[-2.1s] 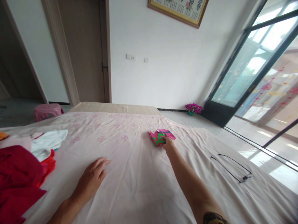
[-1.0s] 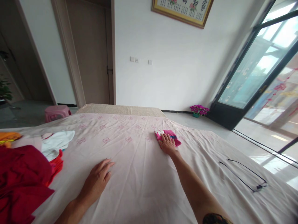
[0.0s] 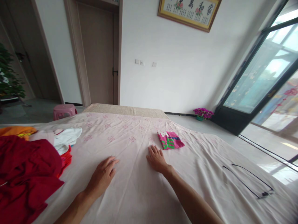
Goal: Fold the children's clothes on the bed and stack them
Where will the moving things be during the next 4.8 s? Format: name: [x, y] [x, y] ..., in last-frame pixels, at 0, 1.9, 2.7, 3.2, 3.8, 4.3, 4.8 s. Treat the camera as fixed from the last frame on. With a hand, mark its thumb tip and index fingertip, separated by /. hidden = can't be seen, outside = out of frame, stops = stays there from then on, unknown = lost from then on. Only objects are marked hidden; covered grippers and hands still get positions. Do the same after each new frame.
dark red shirt: [28, 173] hidden hidden [105, 172] [105, 171] [104, 172] [102, 172]

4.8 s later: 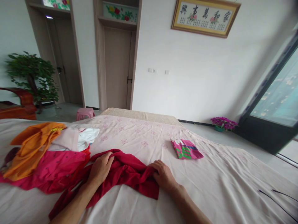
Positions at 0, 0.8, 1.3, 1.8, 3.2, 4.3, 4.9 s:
dark red shirt: [116, 172] [135, 178] [133, 182] [135, 177] [132, 177] [134, 152] [145, 150]
left hand: [112, 156]/[114, 156] [133, 165]/[135, 173] [114, 171]/[115, 169] [109, 167]/[112, 165] [109, 166]/[107, 167] unknown
right hand: [156, 173]/[148, 168] [181, 153]/[180, 149] [168, 161]/[167, 157] unknown

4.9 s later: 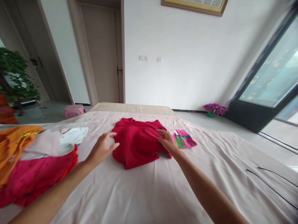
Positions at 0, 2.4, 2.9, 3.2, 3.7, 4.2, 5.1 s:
folded pink and green garment: [183, 139] [189, 133] [194, 139] [197, 142] stops
left hand: [117, 143]/[116, 133] [111, 159]/[116, 158] [111, 158]/[115, 158] [109, 156]/[114, 155] [104, 156]/[110, 154] [104, 158]/[110, 156] [97, 166]/[103, 156]
right hand: [159, 138]/[156, 130] [190, 133]/[192, 133] unknown

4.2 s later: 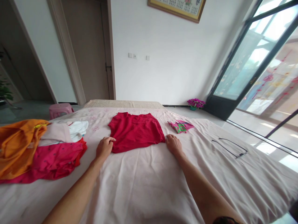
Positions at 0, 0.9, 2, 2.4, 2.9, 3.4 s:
left hand: [111, 142]/[115, 140] [106, 148]/[109, 141] [100, 154]/[105, 152] [124, 128]/[123, 126] [114, 129]/[110, 125] [132, 122]/[132, 120]
right hand: [166, 139]/[166, 138] [168, 139]/[165, 135] [179, 140]/[176, 143] [145, 130]/[144, 125] [151, 125]/[153, 121] [154, 125]/[155, 121]

